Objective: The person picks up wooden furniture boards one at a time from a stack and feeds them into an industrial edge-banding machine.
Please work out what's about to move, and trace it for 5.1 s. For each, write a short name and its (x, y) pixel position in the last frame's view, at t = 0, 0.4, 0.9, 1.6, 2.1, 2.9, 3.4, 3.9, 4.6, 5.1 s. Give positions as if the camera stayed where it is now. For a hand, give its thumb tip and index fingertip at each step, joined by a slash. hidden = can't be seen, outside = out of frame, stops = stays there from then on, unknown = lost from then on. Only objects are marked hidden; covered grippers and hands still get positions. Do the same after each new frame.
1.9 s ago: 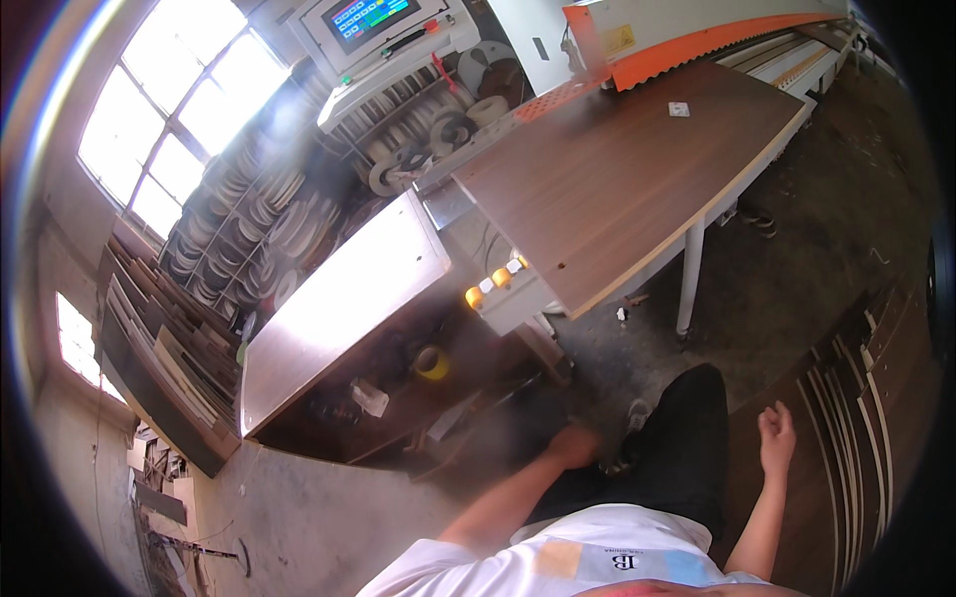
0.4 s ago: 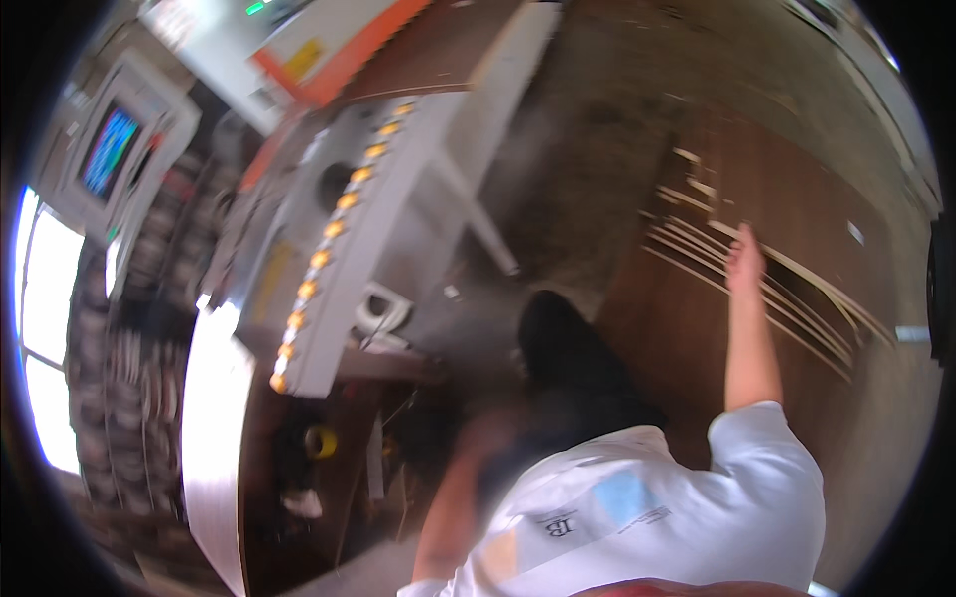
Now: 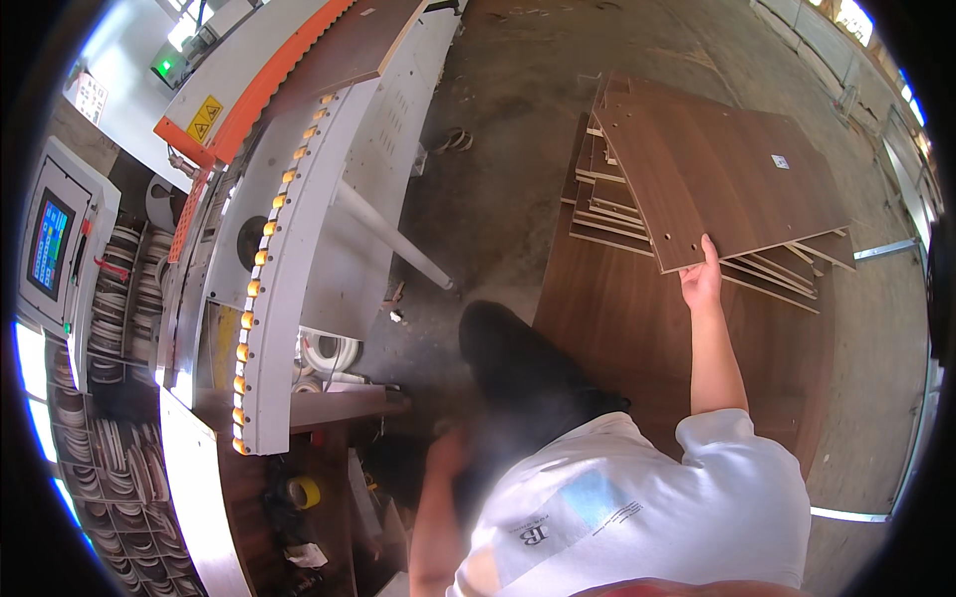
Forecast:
wide brown board with drilled holes: (717, 172) (711, 198) (658, 256) (560, 287) (380, 365) (238, 444) (230, 446) (241, 395) (235, 336) (322, 66)
left hand: (476, 439)/(468, 430) (479, 399)/(484, 390) (564, 378)/(568, 356) (464, 477)/(467, 434) (399, 587)/(374, 546) outside outside outside/(287, 596) (291, 520)/(274, 508) (427, 462)/(418, 453)
right hand: (709, 235)/(698, 232) (683, 281)/(675, 274) (626, 360)/(609, 352) (738, 305)/(716, 289) (595, 268)/(551, 256) (292, 339)/(303, 337) (328, 432)/(278, 361) (319, 391)/(284, 303) (430, 339)/(414, 298) (494, 324)/(498, 291)

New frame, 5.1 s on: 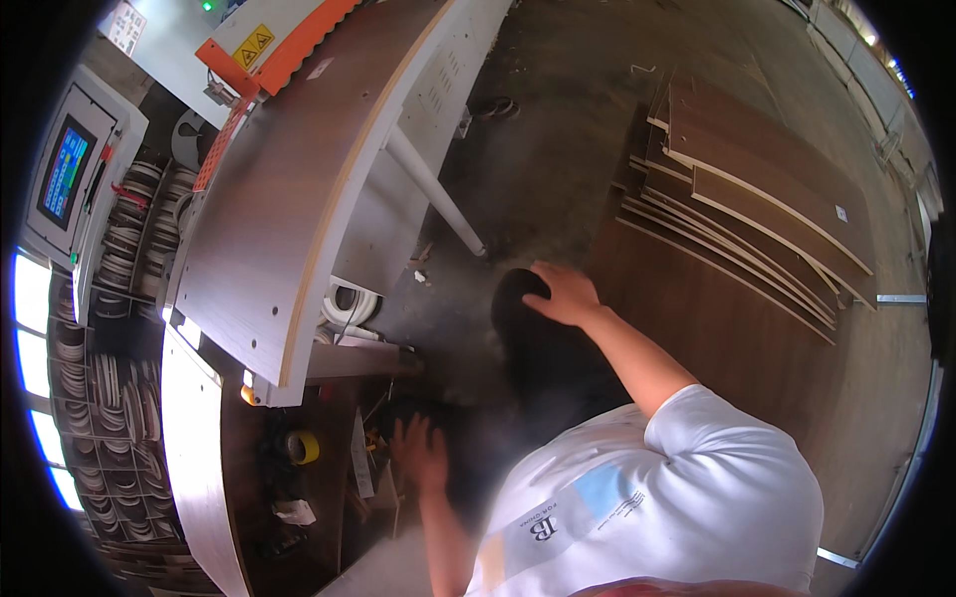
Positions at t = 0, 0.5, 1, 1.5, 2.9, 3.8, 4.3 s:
long narrow brown board: (769, 164) (770, 163) (774, 161) (743, 209) (425, 349) (165, 483) (200, 348)
left hand: (437, 432)/(429, 422) (429, 432)/(424, 424) (429, 432)/(424, 424) (499, 362)/(494, 344) (325, 477)/(326, 436) (256, 455)/(235, 437) (238, 368)/(214, 350)
right hand: (530, 299)/(537, 265) (671, 155)/(657, 160) (671, 143)/(660, 149) (624, 264)/(609, 277) (750, 239)/(727, 219) (303, 277)/(322, 295) (511, 314)/(506, 284)

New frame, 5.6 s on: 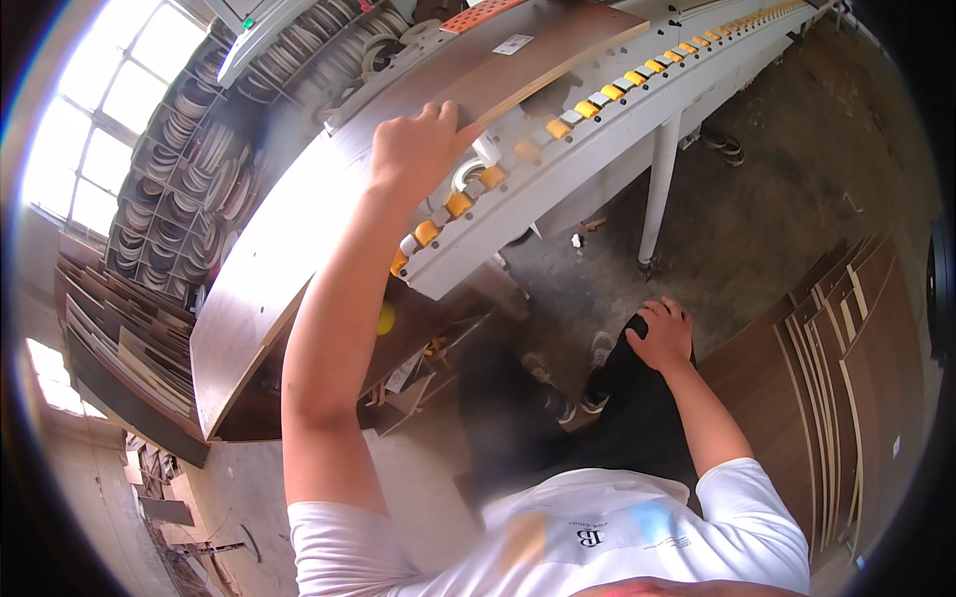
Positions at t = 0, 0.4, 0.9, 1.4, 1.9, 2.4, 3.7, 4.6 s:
long narrow brown board: (441, 97) (479, 91) (471, 86) (471, 86) (471, 86) (471, 86) (471, 86) hidden
wide plain brown board: (878, 381) (878, 381) (878, 381) (878, 381) (878, 381) (878, 381) (862, 419) (809, 425)
left hand: (474, 130)/(441, 118) (545, 83)/(511, 72) (652, 276)/(664, 239) (530, 395)/(519, 369) (531, 384)/(525, 362) (506, 384)/(500, 366) (691, 393)/(695, 383) (649, 438)/(672, 397)
right hand: (634, 332)/(645, 312) (645, 328)/(653, 312) (653, 323)/(663, 305) (650, 325)/(661, 298) (644, 339)/(657, 308) (736, 340)/(739, 331) (787, 441)/(786, 436) (807, 523)/(813, 501)

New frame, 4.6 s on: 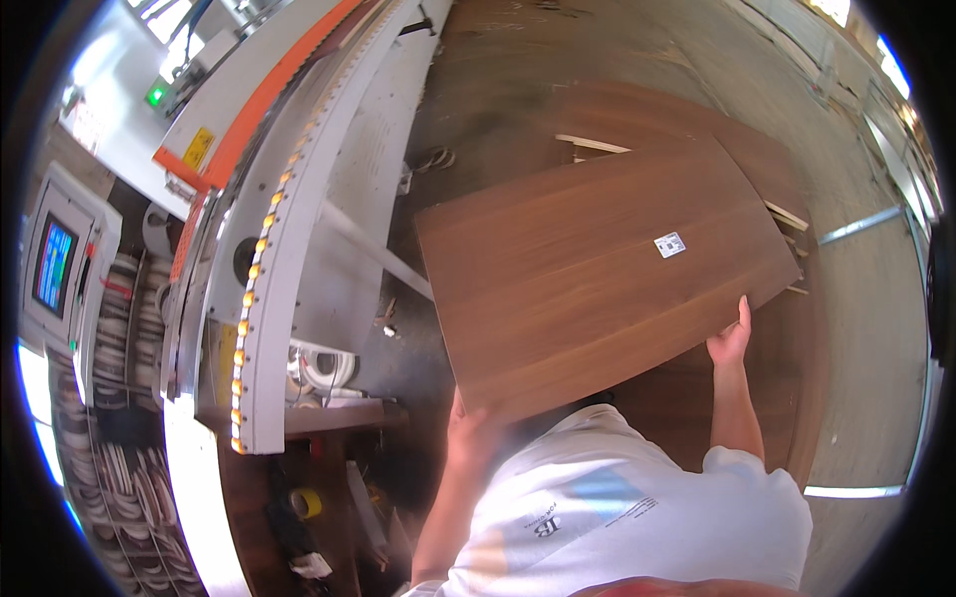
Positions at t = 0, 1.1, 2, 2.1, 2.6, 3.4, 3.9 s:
wide plain brown board: (605, 269) (277, 423) (218, 458) (216, 455) (232, 416) (316, 107) (316, 107)
left hand: (485, 413)/(483, 371) outside/(325, 577) outside outside (312, 593)/(330, 578) (348, 456)/(350, 449) (419, 470)/(410, 463)
right hand: (744, 297)/(728, 282) (441, 266)/(412, 274) (329, 398)/(297, 345) (327, 420)/(287, 357) (329, 382)/(291, 303) (470, 369)/(454, 339) (463, 360)/(460, 323)

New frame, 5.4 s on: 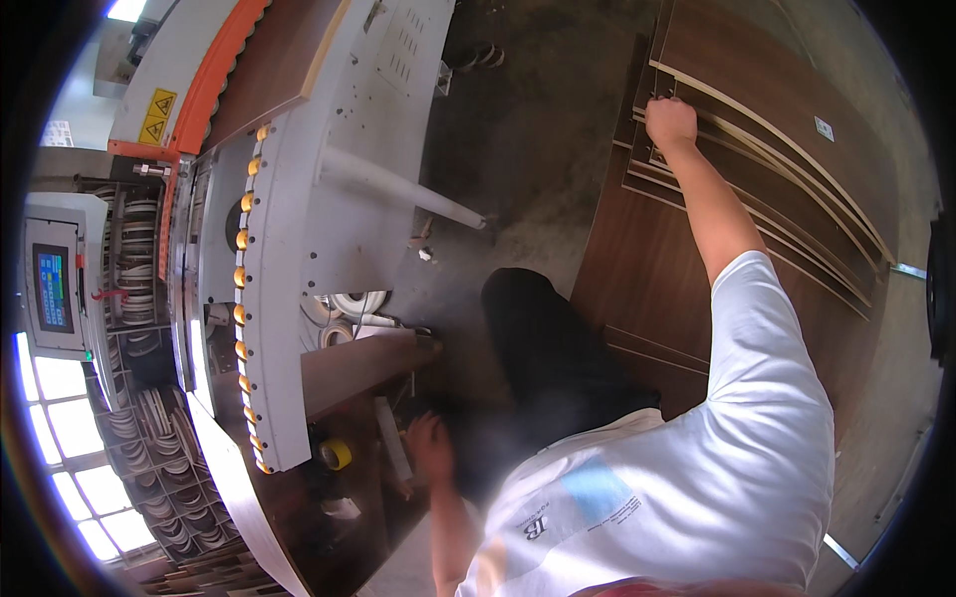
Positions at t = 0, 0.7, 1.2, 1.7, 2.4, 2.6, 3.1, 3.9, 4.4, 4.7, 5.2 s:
medium plain brown board: (784, 104) (800, 152) (801, 167) (799, 189) (738, 261) (707, 273) (544, 342) (302, 436) (262, 438) (265, 424) (255, 377)
narrow brown board with drilled holes: hidden (757, 216) (797, 125) stops
left hand: (439, 427)/(437, 419) (439, 423)/(436, 418) (437, 420)/(433, 415) (449, 417)/(445, 407) (606, 359)/(610, 348) (555, 388)/(560, 381) (409, 483)/(411, 461) (361, 585)/(356, 575) (344, 594)/(336, 574) (337, 579)/(338, 565) (299, 545)/(306, 535)
right hand: (657, 112)/(659, 113) (716, 249)/(714, 238) (764, 251)/(752, 251) (734, 272)/(726, 274) (715, 319)/(693, 317) (795, 300)/(778, 286) (770, 315)/(744, 290) (369, 323)/(355, 300) (290, 386)/(286, 333) (322, 412)/(268, 363) (274, 376)/(241, 295)

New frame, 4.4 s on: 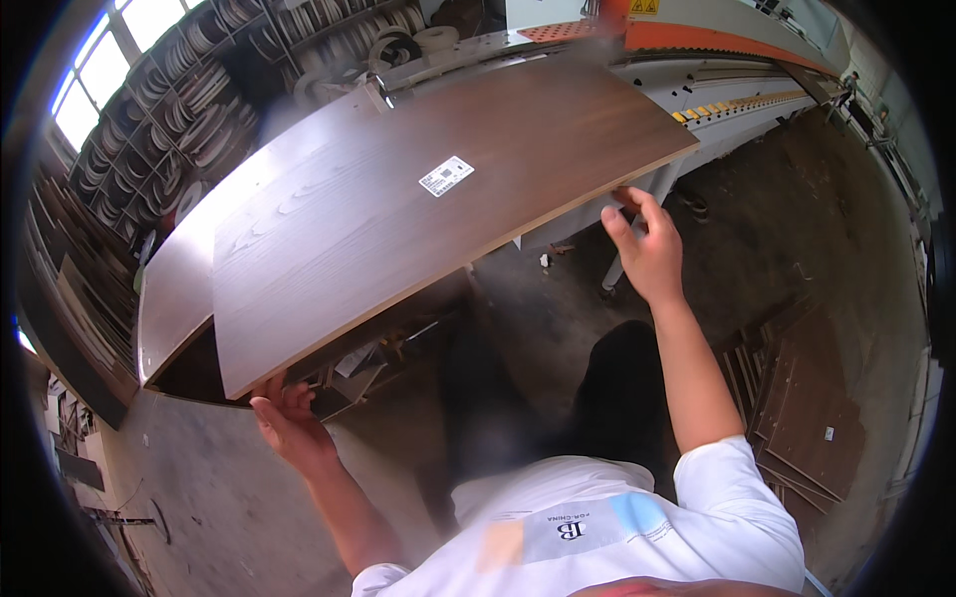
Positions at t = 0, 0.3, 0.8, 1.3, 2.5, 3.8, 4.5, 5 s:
medium plain brown board: (433, 194) (443, 190) (453, 158) (482, 139) (766, 98) stops
narrow brown board with drilled holes: (814, 418) (814, 418) (814, 418) (814, 418) (807, 428) (752, 422) (692, 390) (629, 295)
left hand: (250, 399)/(260, 372) (269, 377)/(283, 365) (287, 301)/(303, 303) (337, 265)/(351, 271) (514, 384)/(510, 376) (675, 412)/(672, 415) (583, 364)/(591, 362) (412, 355)/(430, 339)
right hand: (607, 212)/(623, 191) (579, 250)/(622, 186) (573, 190)/(620, 139) (620, 161)/(653, 127) (766, 447)/(750, 438) (695, 440)/(661, 441) (758, 487)/(756, 468) (776, 402)/(763, 373)

